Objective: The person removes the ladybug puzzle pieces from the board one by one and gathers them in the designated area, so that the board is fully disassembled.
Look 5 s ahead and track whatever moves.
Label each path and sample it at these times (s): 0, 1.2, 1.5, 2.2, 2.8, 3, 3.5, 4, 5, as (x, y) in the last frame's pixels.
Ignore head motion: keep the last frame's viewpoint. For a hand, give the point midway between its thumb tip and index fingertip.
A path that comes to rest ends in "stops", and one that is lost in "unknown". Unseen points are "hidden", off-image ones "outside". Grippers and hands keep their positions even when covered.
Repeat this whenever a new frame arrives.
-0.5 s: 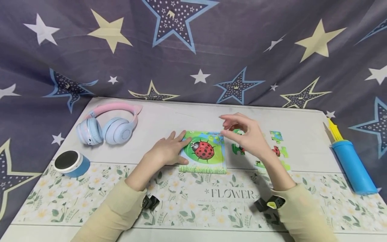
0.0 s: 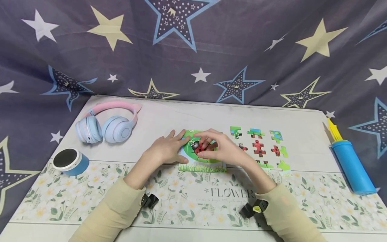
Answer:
right hand: (193, 145) (186, 160) stops

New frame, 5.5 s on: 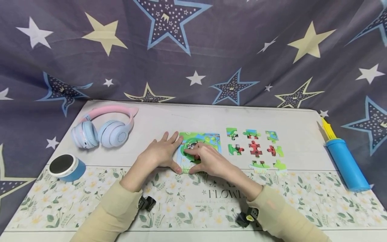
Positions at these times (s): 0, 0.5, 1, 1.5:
ladybug puzzle corner piece, pale blue and green: (189, 161) (206, 158) (238, 165) (239, 167)
right hand: (182, 160) (201, 156) (232, 163) (235, 166)

